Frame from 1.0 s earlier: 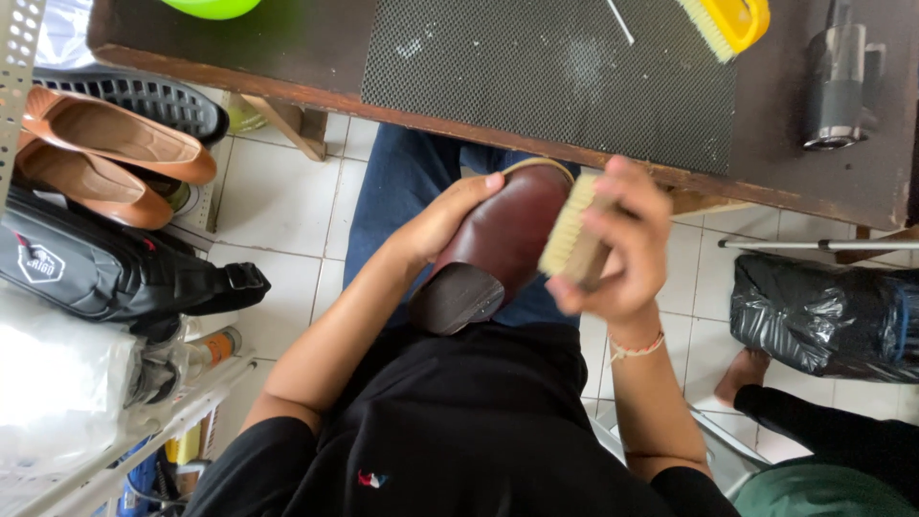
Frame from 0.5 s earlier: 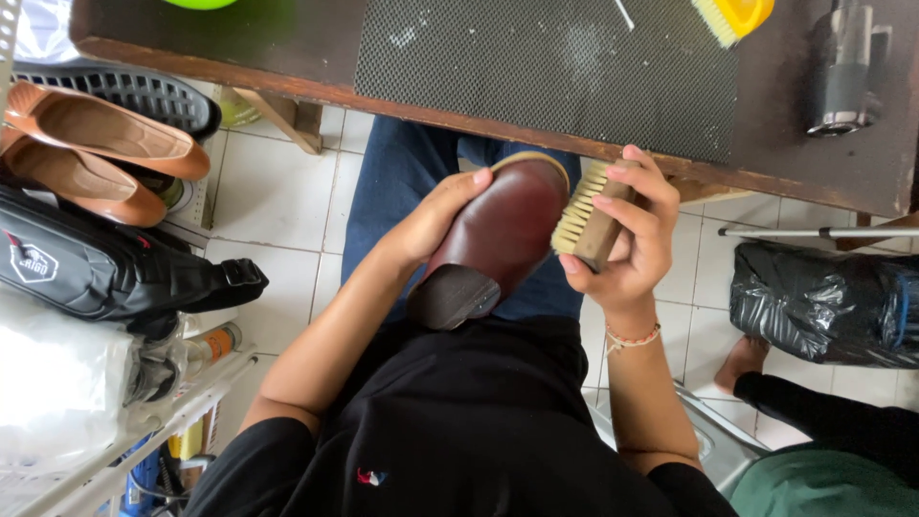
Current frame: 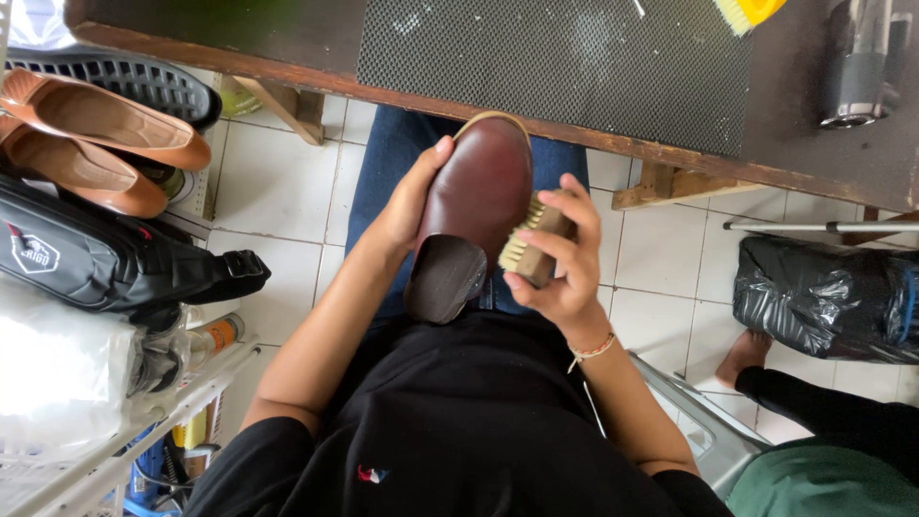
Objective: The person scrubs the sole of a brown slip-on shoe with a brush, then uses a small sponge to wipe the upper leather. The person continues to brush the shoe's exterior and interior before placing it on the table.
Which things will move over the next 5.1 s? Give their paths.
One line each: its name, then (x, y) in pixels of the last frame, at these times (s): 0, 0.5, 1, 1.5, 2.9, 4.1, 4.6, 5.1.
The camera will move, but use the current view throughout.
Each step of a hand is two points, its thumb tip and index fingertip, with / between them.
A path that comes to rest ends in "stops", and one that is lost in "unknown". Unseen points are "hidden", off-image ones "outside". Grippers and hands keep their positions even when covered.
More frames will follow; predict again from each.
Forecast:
brown leather slip-on shoe: (470, 217) (471, 216) (472, 191) (436, 181) (420, 148) (421, 166) (401, 152) (426, 158)
wooden shoe brush: (536, 241) (541, 236) (609, 223) (561, 257) (483, 264) (514, 238) (537, 260) (517, 224)
left hand: (459, 139)/(492, 159) (438, 154)/(493, 177) (430, 148)/(498, 159) (374, 185)/(449, 152) (359, 145)/(413, 114) (364, 168)/(411, 142) (324, 143)/(380, 110) (358, 136)/(402, 123)
right hand: (504, 273)/(524, 230) (532, 268)/(546, 216) (667, 238)/(618, 211) (622, 242)/(549, 230) (491, 258)/(476, 216) (504, 256)/(492, 221) (530, 285)/(518, 246) (514, 243)/(493, 210)

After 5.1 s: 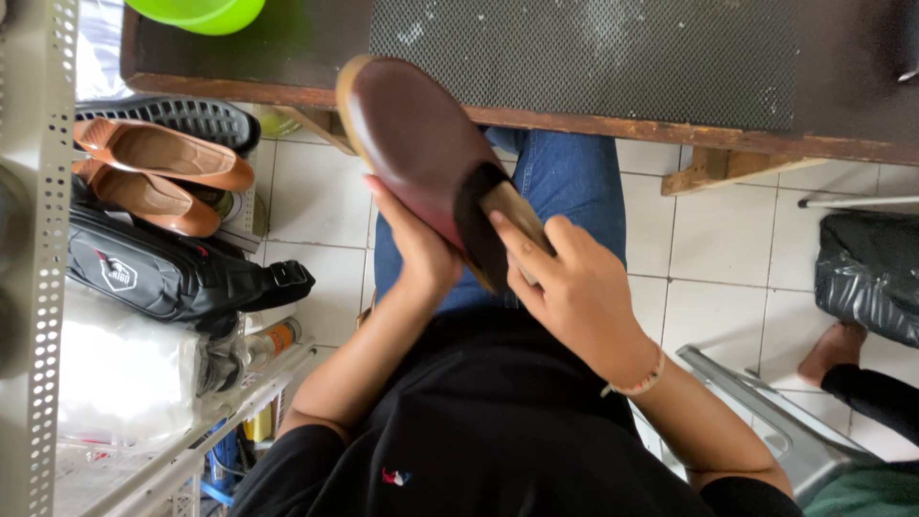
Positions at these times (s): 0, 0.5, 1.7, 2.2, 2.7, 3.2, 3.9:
brown leather slip-on shoe: (431, 169) (405, 165) (434, 182) (398, 174) (487, 188) (470, 193) (504, 37)
wooden shoe brush: (520, 230) (512, 238) (512, 252) (516, 245) (523, 266) (507, 269) outside
left hand: (358, 157)/(408, 136) (333, 170)/(390, 135) (354, 164)/(424, 138) (322, 154)/(400, 114) (406, 154)/(485, 133) (397, 145)/(490, 139) outside
right hand: (519, 249)/(493, 218) (513, 255)/(491, 227) (504, 283)/(498, 232) (515, 276)/(511, 226) (498, 279)/(501, 223) (513, 288)/(497, 231) (716, 11)/outside

